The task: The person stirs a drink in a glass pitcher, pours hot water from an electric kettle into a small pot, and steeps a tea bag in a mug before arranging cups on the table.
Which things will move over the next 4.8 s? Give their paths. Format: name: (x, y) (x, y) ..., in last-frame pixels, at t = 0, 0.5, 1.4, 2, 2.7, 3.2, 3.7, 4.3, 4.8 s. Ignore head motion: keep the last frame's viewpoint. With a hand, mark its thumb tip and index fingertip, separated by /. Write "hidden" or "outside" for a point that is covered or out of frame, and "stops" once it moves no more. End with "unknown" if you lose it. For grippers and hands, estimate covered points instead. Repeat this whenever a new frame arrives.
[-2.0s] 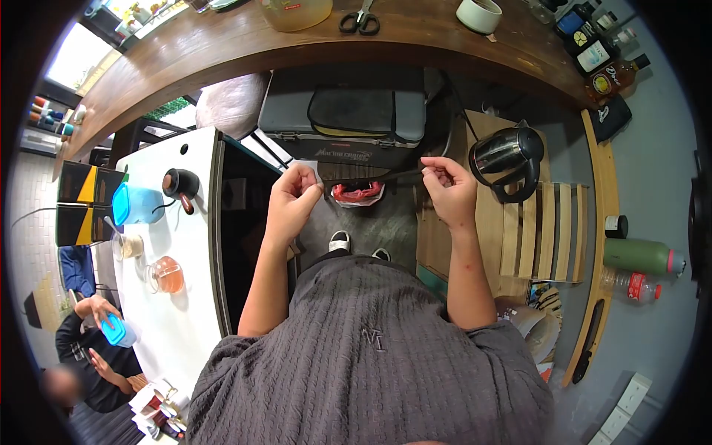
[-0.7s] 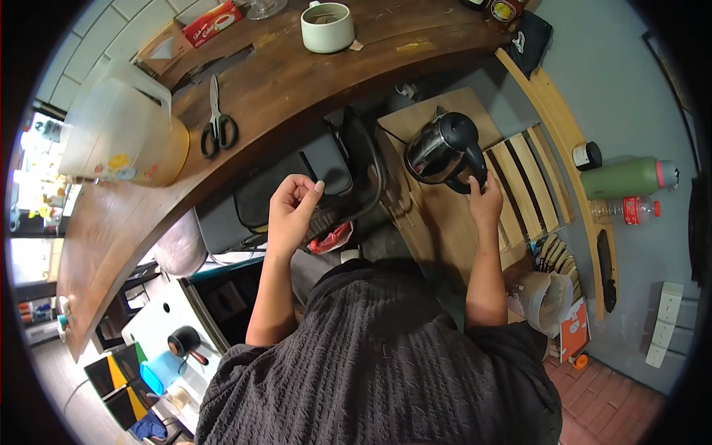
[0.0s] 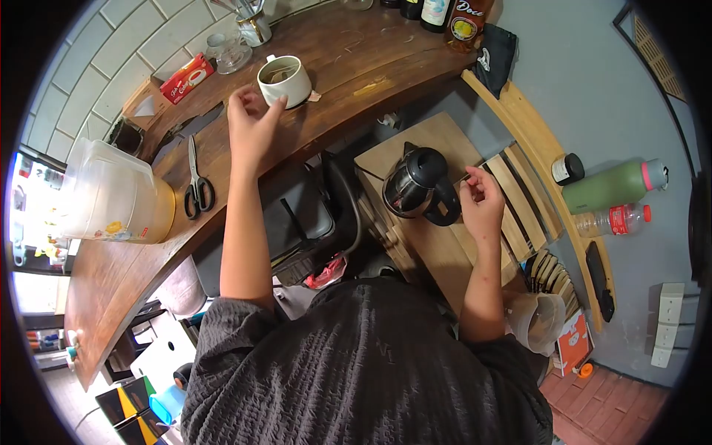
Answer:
white ceramic mug: (285, 83) (285, 82) (279, 85) (279, 85) (277, 84) (296, 88) (293, 117) (288, 129) (282, 121)
tea bags with strings and tags: (279, 76) (280, 74) (275, 76) (275, 76) (275, 80) (297, 87) (294, 112) (287, 119) (281, 116)
left hand: (284, 96)/(256, 88) (298, 83)/(271, 69) (274, 108)/(235, 101) (213, 185)/(195, 181) (212, 192)/(194, 181) (211, 185)/(193, 177) (236, 96)/(245, 86) (239, 101)/(256, 119) (235, 104)/(249, 122)
right hand: (464, 181)/(467, 166) (471, 190)/(473, 177) (447, 186)/(449, 172) (403, 163)/(403, 151) (269, 107)/(281, 55) (290, 114)/(300, 52) (300, 147)/(287, 77) (302, 159)/(279, 79) (307, 95)/(298, 83)

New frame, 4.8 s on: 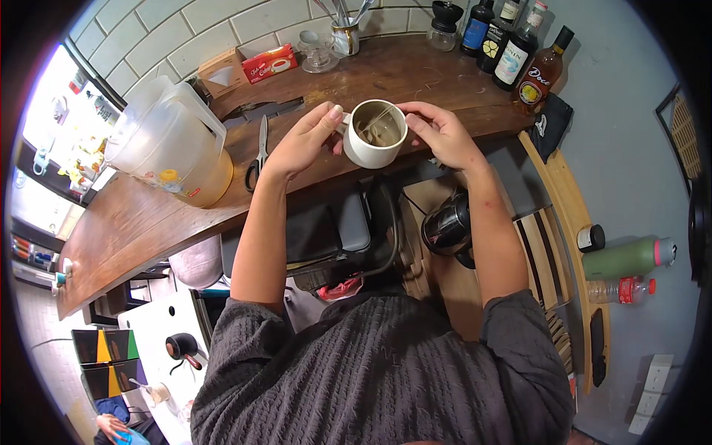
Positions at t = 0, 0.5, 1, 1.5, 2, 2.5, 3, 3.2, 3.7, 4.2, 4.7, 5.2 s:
white ceramic mug: (375, 135) (377, 146) (374, 148) (369, 141) (365, 132) (364, 125) (363, 124) (360, 125) stops
tea bags with strings and tags: (377, 130) (382, 143) (378, 146) (372, 137) (367, 126) (366, 118) (364, 118) stops
left hand: (339, 105)/(344, 126) (345, 116)/(346, 136) (341, 121)/(343, 140) (337, 116)/(340, 134) (332, 110)/(339, 126) (334, 105)/(342, 121) (333, 104)/(341, 120) (330, 105)/(339, 120) (321, 109)/(316, 115) (401, 152)/(395, 154) (408, 149)/(405, 153) (414, 164)/(414, 155)
right hand: (404, 120)/(394, 106) (409, 123)/(405, 121) (421, 110)/(416, 108) (432, 107)/(427, 104) (426, 120)/(425, 117) (430, 127)/(432, 122) (432, 123)/(438, 125) (425, 123)/(434, 134) (428, 127)/(423, 135) (423, 152)/(419, 135) stops

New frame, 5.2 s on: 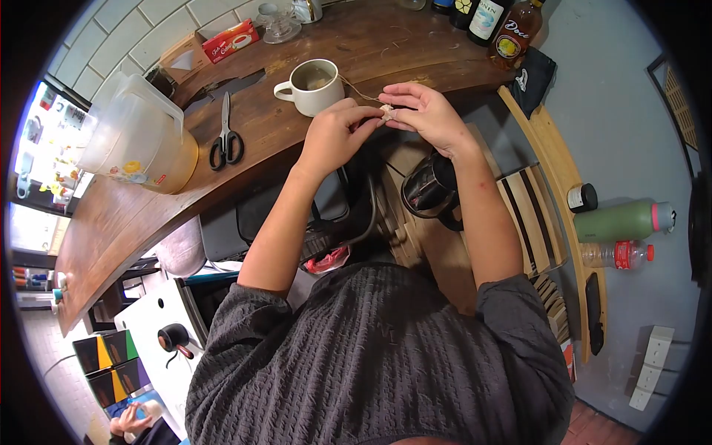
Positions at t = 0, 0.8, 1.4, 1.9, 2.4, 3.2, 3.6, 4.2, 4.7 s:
left hand: (378, 121)/(378, 112) (375, 122)/(374, 117) (374, 121)/(371, 116) (359, 110)/(354, 112) (354, 124)/(348, 124) (347, 125)/(342, 125) (370, 106)/(370, 104) (355, 114)/(359, 120) (339, 121)/(342, 125)
right hand: (390, 106)/(386, 88) (391, 112)/(383, 88) (388, 119)/(382, 90) (403, 103)/(402, 84) (417, 83)/(415, 71) (412, 99)/(410, 87) (403, 108)/(399, 94) (382, 136)/(380, 124) (361, 111)/(367, 104)

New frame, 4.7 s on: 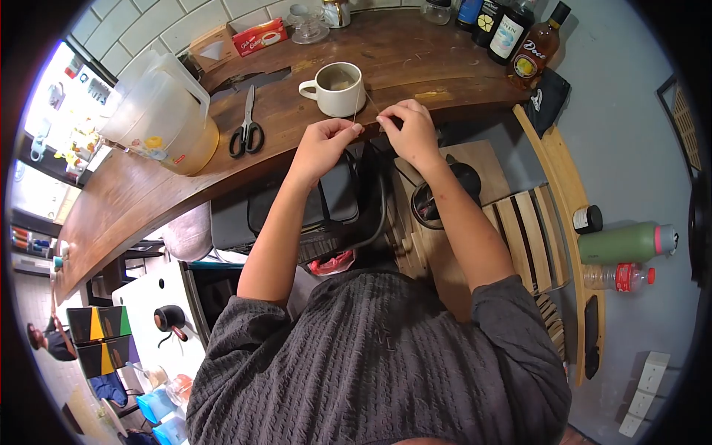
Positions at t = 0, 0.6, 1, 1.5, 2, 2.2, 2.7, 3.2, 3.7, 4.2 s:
left hand: (359, 123)/(361, 127) (372, 144)/(365, 126) (309, 105)/(301, 95) (313, 79)/(312, 85) (319, 83)/(314, 99) stops
right hand: (380, 116)/(386, 110) (394, 92)/(390, 94) (369, 145)/(359, 136) (367, 113)/(373, 108) (358, 110)/(365, 109) (362, 105)/(368, 108) (363, 107)/(366, 107) (367, 53)/(366, 54) (359, 37)/(357, 40) (334, 32)/(333, 33)

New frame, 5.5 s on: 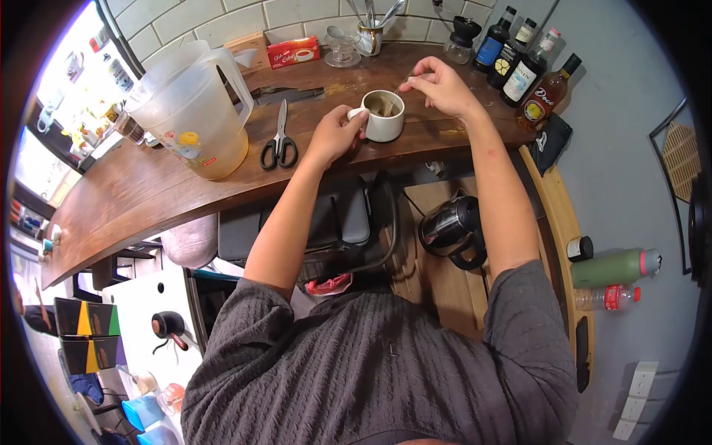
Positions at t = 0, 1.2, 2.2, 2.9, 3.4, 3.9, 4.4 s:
left hand: (368, 109)/(362, 118) (352, 163)/(342, 150) (231, 251)/(224, 216) (234, 262)/(225, 227) (236, 296)/(215, 266) (218, 308)/(195, 280) (193, 322)/(170, 298)
right hand: (410, 75)/(415, 73) (451, 132)/(454, 115) (326, 185)/(336, 166) (331, 202)/(339, 183) (319, 213)/(321, 192) (296, 221)/(297, 199) (257, 239)/(256, 214)

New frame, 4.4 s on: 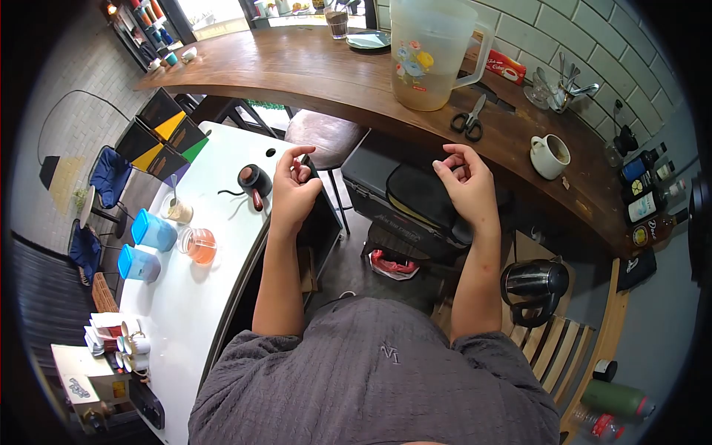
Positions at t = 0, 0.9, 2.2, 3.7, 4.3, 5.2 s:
blue-lidded plastic container: (154, 231) (154, 231) (154, 231) (157, 219) (168, 200) (160, 203)
clear plastic cup of powder with spoon: (177, 210) (177, 210) (177, 210) (190, 182) (202, 166) (174, 174)
left hand: (317, 183)/(315, 149) (260, 238)/(254, 210) (160, 278)/(155, 271) (158, 222)/(143, 213) (168, 207)/(154, 194) (138, 259)/(123, 261)
right hand: (437, 162)/(445, 147) (353, 187)/(357, 171) (183, 221)/(188, 210) (190, 194)/(197, 165) (202, 176)/(212, 147) (151, 212)/(146, 187)

